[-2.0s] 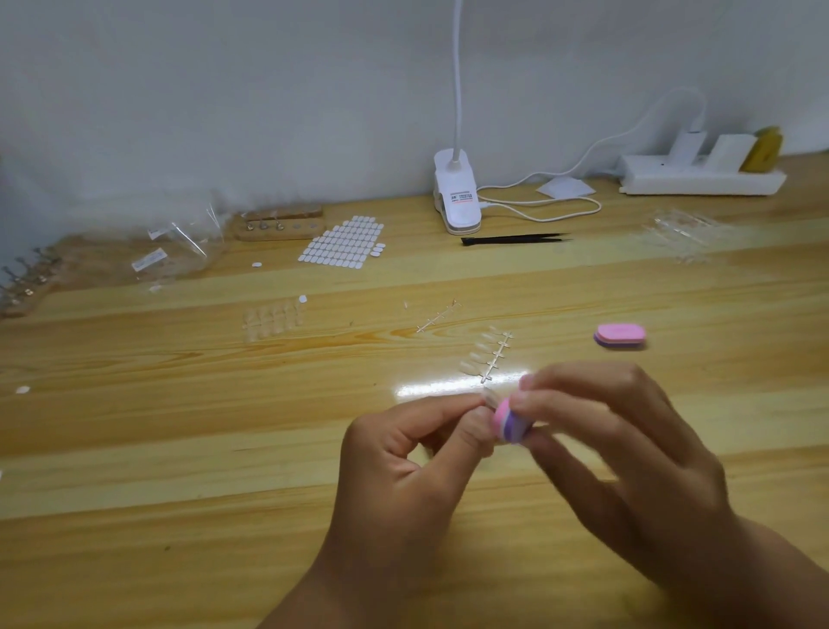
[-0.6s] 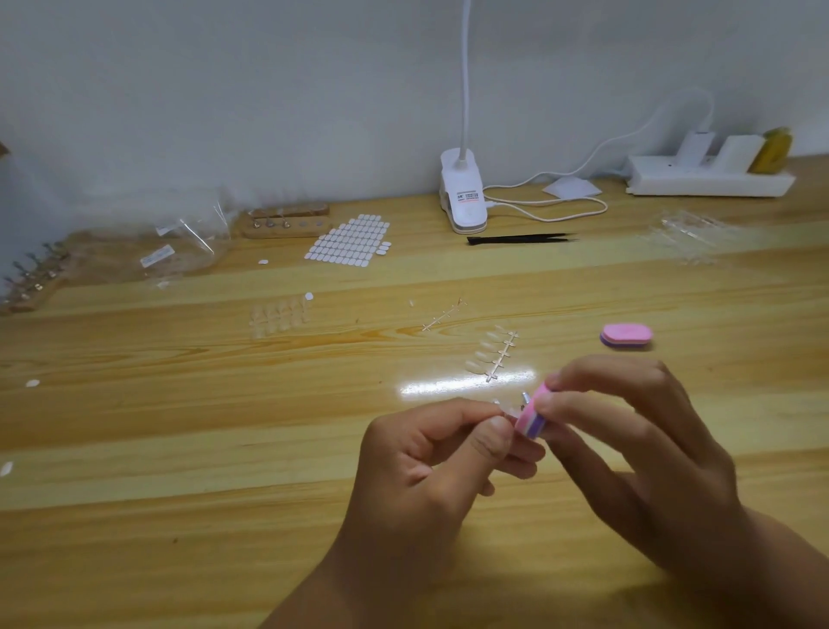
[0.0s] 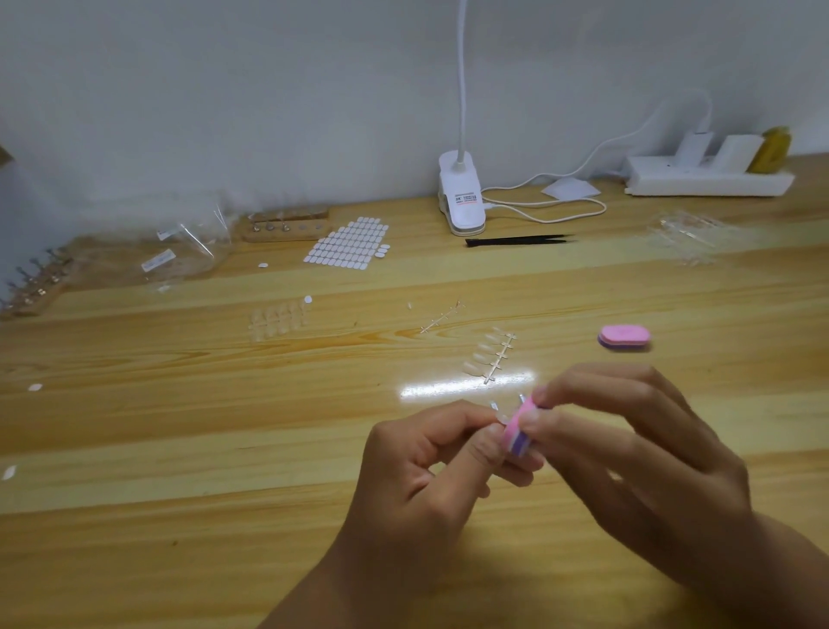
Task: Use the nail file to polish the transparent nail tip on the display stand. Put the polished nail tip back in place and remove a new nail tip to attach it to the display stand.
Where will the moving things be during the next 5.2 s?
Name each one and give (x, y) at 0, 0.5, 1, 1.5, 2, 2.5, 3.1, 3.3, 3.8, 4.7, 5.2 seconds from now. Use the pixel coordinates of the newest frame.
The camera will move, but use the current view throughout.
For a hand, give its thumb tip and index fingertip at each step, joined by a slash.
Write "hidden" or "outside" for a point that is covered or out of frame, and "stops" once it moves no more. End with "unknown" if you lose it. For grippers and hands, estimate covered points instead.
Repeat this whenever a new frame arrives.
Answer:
purple and pink nail buffer: (521, 427) (540, 401) (521, 434) (503, 466) (505, 460) (560, 359) (580, 392) stops
metal peg with clear nail tip: (503, 420) (504, 414) (499, 417) (501, 423) (496, 423) (497, 413) (557, 378) (546, 401) (575, 386) hidden hidden
wooden nail display stand: hidden (521, 426) (521, 426) (521, 426) (521, 426) (521, 426) (521, 426) (496, 428) (543, 389) outside outside
left hand: (504, 422)/(530, 434) (498, 413)/(520, 455) (497, 419)/(507, 475) (518, 430)/(530, 473) (508, 423)/(506, 474) (489, 413)/(496, 467) (503, 426)/(497, 376) (472, 433)/(465, 395) (497, 413)/(492, 396) outside outside
right hand: (539, 422)/(528, 390) (557, 401)/(542, 376) (551, 416)/(522, 391) (534, 442)/(508, 410) (533, 437)/(508, 412) (570, 364)/(557, 346) (541, 405)/(539, 371) (544, 414)/(541, 393) (577, 418)/(586, 400) outside outside

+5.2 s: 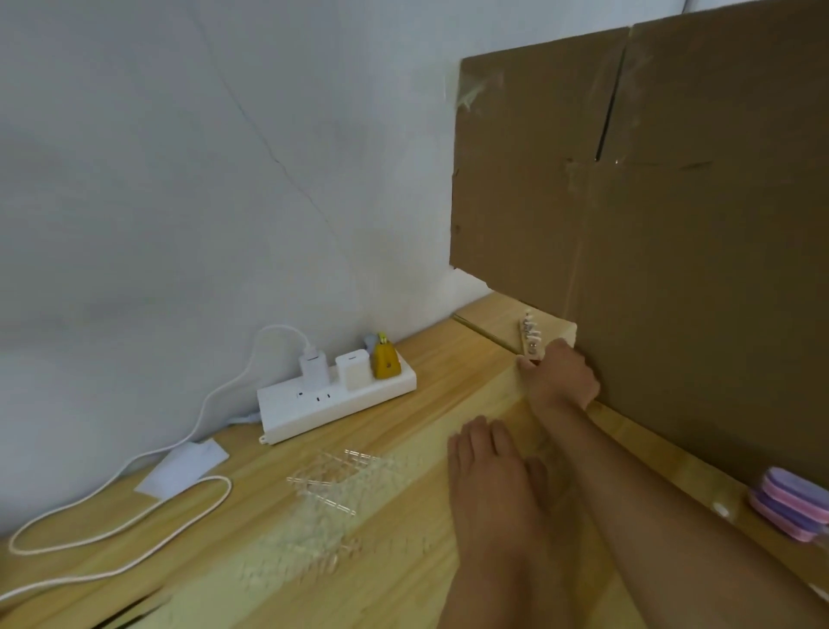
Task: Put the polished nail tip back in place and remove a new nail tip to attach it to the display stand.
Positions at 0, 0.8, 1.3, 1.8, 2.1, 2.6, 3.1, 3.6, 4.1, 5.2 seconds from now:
left hand: (523, 447)/(492, 407) outside unknown
right hand: (523, 356)/(551, 359) outside unknown

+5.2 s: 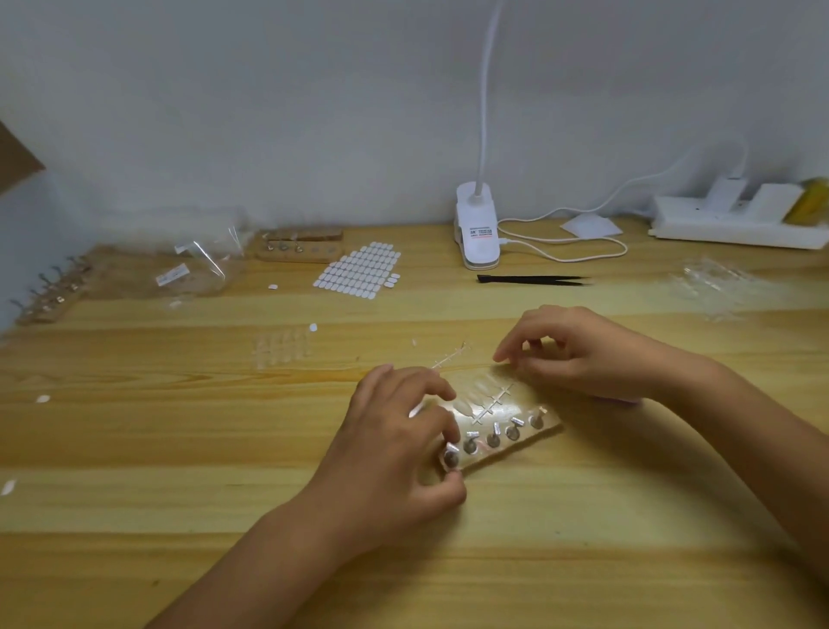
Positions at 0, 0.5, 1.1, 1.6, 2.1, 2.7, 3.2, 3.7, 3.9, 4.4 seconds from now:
wooden nail display stand: (497, 442) (492, 440) (493, 438) (491, 437) (507, 440) (511, 435) (511, 426) stops
plastic strip of clear nail tips: (484, 402) (488, 405) (481, 408) (481, 412) (510, 427) (510, 427) hidden hidden hidden hidden
clear nail tip: hidden hidden (509, 399) (540, 378) (552, 425) (560, 404) (545, 423) (542, 426) stops
left hand: (459, 474)/(452, 448) (474, 451)/(473, 412) (470, 450)/(475, 408) (469, 444)/(473, 405) (545, 448)/(538, 417) (551, 426)/(533, 408) (553, 420)/(540, 422) (550, 419)/(541, 423) (551, 417)/(539, 424) (550, 420)/(545, 425)
right hand: (517, 366)/(497, 364) (512, 394)/(490, 382) (509, 406)/(513, 399) (536, 375)/(541, 384) (548, 422)/(556, 431) (563, 404)/(560, 414) (545, 417)/(549, 430) (538, 419)/(541, 423) (536, 422)/(542, 426) (548, 431)/(542, 425)

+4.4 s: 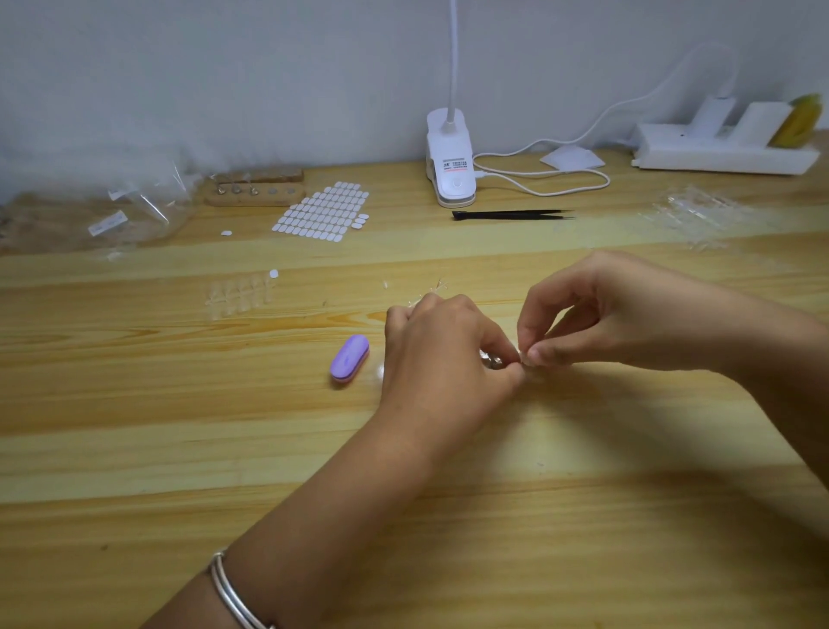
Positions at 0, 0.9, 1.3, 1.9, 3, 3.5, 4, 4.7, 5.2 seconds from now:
wooden nail display stand: (492, 363) (493, 363) (491, 363) (466, 372) (492, 411) stops
plastic strip of clear nail tips: hidden hidden hidden (435, 346) (446, 328) stops
clear nail tip: (526, 362) (525, 363) (525, 361) (557, 401) stops
clear nail tip: hidden hidden hidden hidden (466, 327) (541, 384) (520, 397) (518, 399) (525, 403)
left hand: (532, 352)/(527, 358) (528, 354)/(525, 355) (537, 361)/(525, 351) (415, 381)/(414, 364) (468, 424)/(438, 351) (480, 426)/(449, 350) (523, 407)/(518, 399) (529, 406)/(524, 396) (530, 402)/(529, 393)
right hand: (530, 363)/(523, 355) (532, 353)/(518, 365) (530, 349)/(514, 360) (466, 344)/(450, 328) (472, 330)/(467, 326) (548, 384)/(536, 380) (523, 391)/(512, 392) (511, 397)/(500, 397) (524, 416)/(513, 405)

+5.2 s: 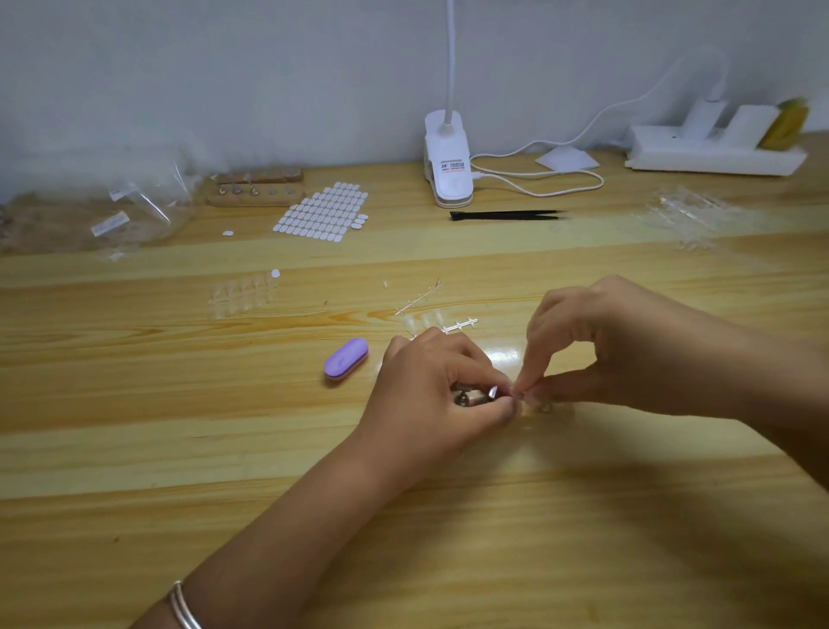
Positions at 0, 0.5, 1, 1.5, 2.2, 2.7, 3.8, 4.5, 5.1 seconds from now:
plastic strip of clear nail tips: (447, 326) (447, 326) (447, 326) (440, 325) (429, 324) (441, 325) stops
clear nail tip: hidden hidden hidden hidden (465, 312) (485, 379) (488, 388) stops
left hand: (526, 397)/(526, 389) (524, 398)/(525, 388) (523, 401)/(524, 390) (479, 368)/(459, 332) (487, 413)/(440, 355) (495, 406)/(484, 369) (502, 397)/(498, 389) stops
right hand: (521, 410)/(511, 400) (519, 400)/(517, 402) (521, 397)/(521, 403) (448, 324)/(432, 312) (464, 318)/(469, 308) (491, 384)/(484, 375) (484, 392)/(494, 390) (470, 396)/(474, 386) (486, 364)/(491, 369)

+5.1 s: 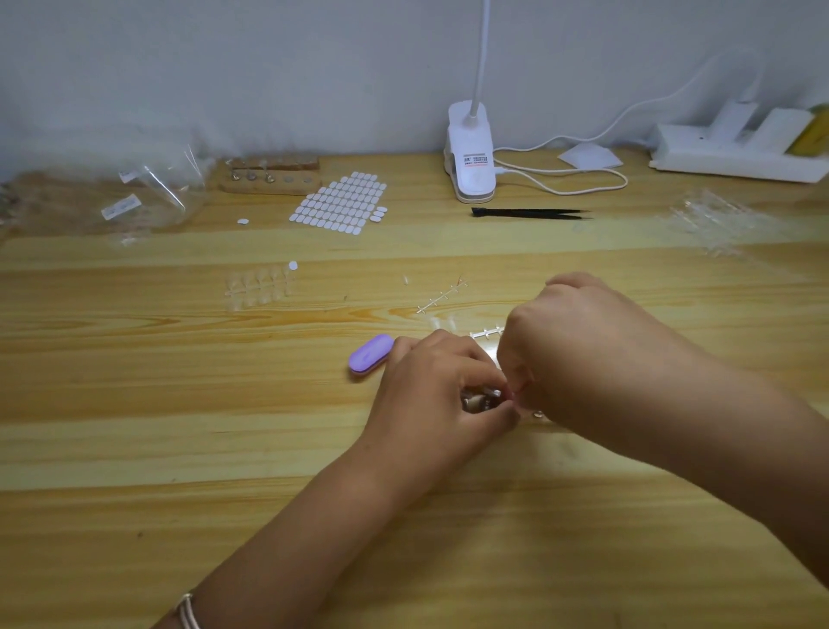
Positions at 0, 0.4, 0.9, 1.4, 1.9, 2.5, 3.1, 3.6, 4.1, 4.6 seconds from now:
wooden nail display stand: (505, 406) (526, 409) (521, 410) stops
plastic strip of clear nail tips: (474, 332) (474, 332) (465, 333) (457, 334) (472, 324) (459, 335) stops
clear nail tip: hidden hidden hidden (455, 334) (502, 377) (491, 390) (488, 390) (490, 391) (485, 395) (484, 397)
left hand: (531, 399)/(526, 391) (532, 415)/(518, 393) (490, 419)/(448, 362) (495, 420)/(453, 354) (502, 411)/(463, 343) (498, 402)/(488, 395) (500, 400)/(486, 389) (500, 403)/(495, 395) (505, 407)/(493, 392) (498, 402)/(494, 393)
right hand: (516, 370)/(526, 378) (491, 369)/(512, 358) (460, 330)/(449, 317) (455, 335)/(455, 332) (504, 377)/(503, 378) (506, 383)/(493, 387) (491, 385)/(475, 390) (496, 367)/(486, 370) (473, 380)/(463, 379) (482, 387)/(472, 391)

